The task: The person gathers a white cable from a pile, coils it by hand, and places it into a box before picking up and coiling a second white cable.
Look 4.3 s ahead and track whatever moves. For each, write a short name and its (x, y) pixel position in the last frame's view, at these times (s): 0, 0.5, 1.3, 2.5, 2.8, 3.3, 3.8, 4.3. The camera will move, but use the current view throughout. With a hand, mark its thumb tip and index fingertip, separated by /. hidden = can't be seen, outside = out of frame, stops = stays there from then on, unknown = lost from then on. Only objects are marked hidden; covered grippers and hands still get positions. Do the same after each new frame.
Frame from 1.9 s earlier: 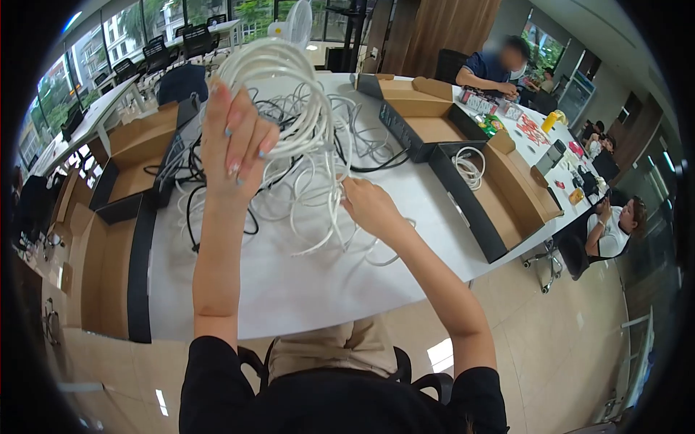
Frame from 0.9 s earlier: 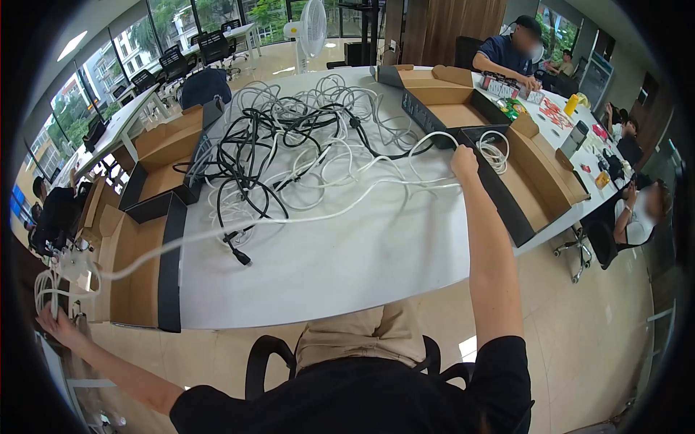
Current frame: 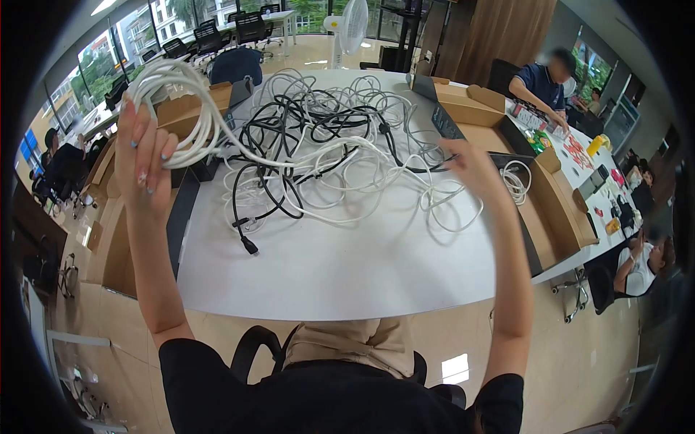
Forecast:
long white cable: (174, 114) (121, 115) (60, 249) (248, 86) (245, 85) (270, 88) (297, 95) (318, 117)
left hand: (122, 108)/(132, 134) (48, 139)/(65, 185) (29, 255)/(36, 270) (235, 67)/(251, 95) (254, 76)/(263, 94) (249, 95)/(257, 116) (289, 114)/(293, 128) (274, 118)/(285, 149)
right hand: (446, 171)/(440, 146) (277, 165)/(279, 132) (437, 99)/(434, 94) (454, 140)/(448, 135) (442, 141)/(425, 119) (319, 124)/(318, 111) (381, 76)/(384, 73) (349, 93)/(352, 90)

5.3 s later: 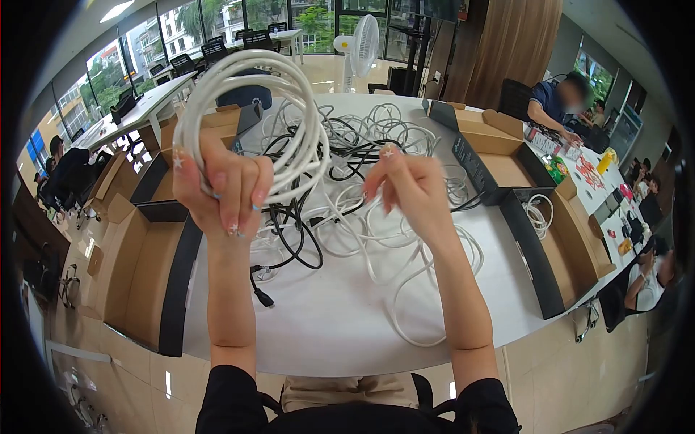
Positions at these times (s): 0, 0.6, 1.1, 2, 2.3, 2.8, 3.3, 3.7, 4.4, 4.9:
long white cable: (255, 126) (369, 167) (365, 177) (354, 218) (295, 183) (311, 147) (341, 155) (400, 185) (298, 149) (268, 164)
left hand: (172, 153)/(211, 187) (364, 233)/(388, 189) (347, 197)/(361, 178) (358, 178)/(340, 216) (255, 124)/(270, 164) (227, 124)/(266, 155) (250, 157)/(305, 185) (303, 211)/(387, 165) (224, 119)/(252, 128) (221, 121)/(235, 135)
right hand: (376, 156)/(363, 166) (411, 135)/(391, 143) (391, 161)/(389, 151) (394, 162)/(390, 159) (393, 199)/(388, 204) (397, 144)/(380, 142) (401, 142)/(374, 155) (426, 149)/(415, 165) (343, 232)/(333, 196) (453, 128)/(436, 135)

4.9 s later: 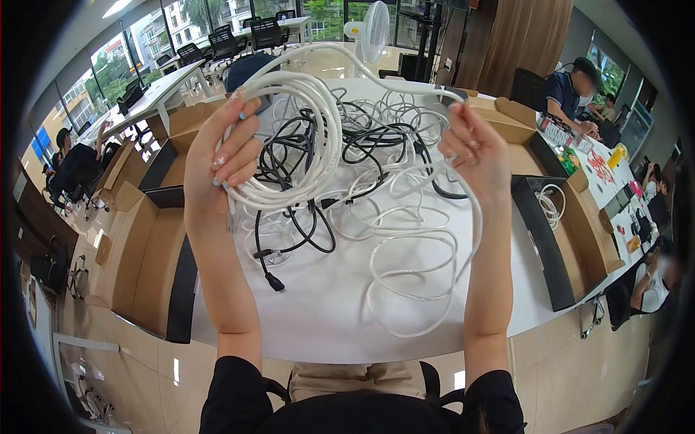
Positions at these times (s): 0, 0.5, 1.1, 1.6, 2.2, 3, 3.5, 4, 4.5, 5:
long white cable: (282, 141) (343, 164) (360, 151) (356, 136) (365, 133) (315, 108) (382, 104) (370, 142) (384, 194) (354, 126)
left hand: (234, 97)/(248, 112) (321, 130)/(328, 147) (308, 109)/(335, 137) (272, 121)/(314, 137) (289, 143)/(327, 155) (247, 136)/(287, 141) (334, 158)/(350, 141) (311, 123)/(348, 131) (350, 165)/(367, 172) (272, 96)/(309, 95)
right hand: (471, 109)/(454, 116) (415, 145)/(398, 122) (421, 126)/(396, 112) (393, 142)/(376, 139) (410, 133)/(391, 134) (340, 177)/(329, 168) (420, 127)/(399, 129) (410, 162)/(403, 145) (466, 114)/(451, 114) (467, 111)/(458, 104)

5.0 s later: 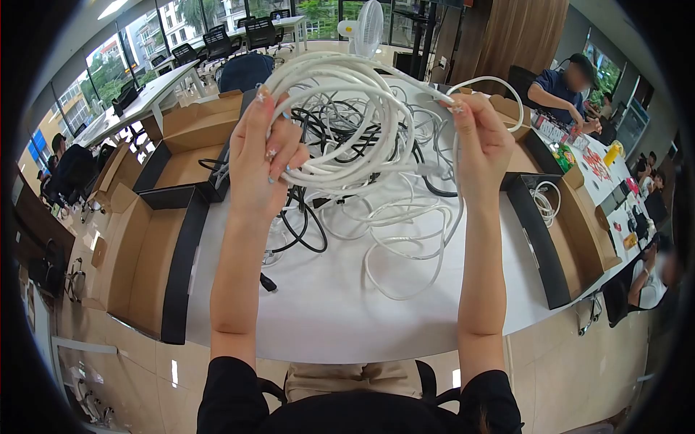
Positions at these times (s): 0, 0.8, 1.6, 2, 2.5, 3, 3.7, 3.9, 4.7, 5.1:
long white cable: (339, 125) (360, 122) (391, 180) (363, 224) (371, 226) (374, 202) (366, 195) (333, 181) (243, 127) (358, 206)
left hand: (256, 97)/(293, 95) (286, 129)/(326, 134) (279, 142)/(390, 204) (324, 174)/(368, 215) (354, 227)/(363, 225) (348, 173)/(367, 191) (344, 163)/(363, 177) (287, 135)/(318, 153) (196, 108)/(214, 101) (322, 178)/(351, 193)
right hand: (455, 107)/(447, 101) (378, 129)/(355, 128) (417, 138)/(409, 158) (364, 225)/(377, 206) (369, 213)/(374, 172) (421, 131)/(404, 147) (419, 131)/(407, 132) (470, 108)/(459, 105) (521, 122)/(519, 117) (396, 234)/(397, 90)

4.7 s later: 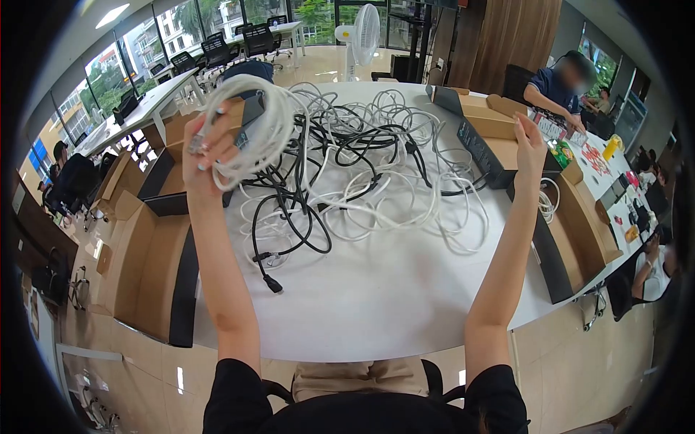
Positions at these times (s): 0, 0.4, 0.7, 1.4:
long white cable: (250, 132) (362, 203) (363, 213) (347, 203)
left hand: (204, 115)/(222, 109) (327, 178)/(354, 192) (318, 229)/(342, 232) (302, 241)/(323, 227)
right hand: (516, 120)/(514, 115) (397, 229)/(394, 95) (384, 249)/(373, 105) (388, 205)/(379, 169)

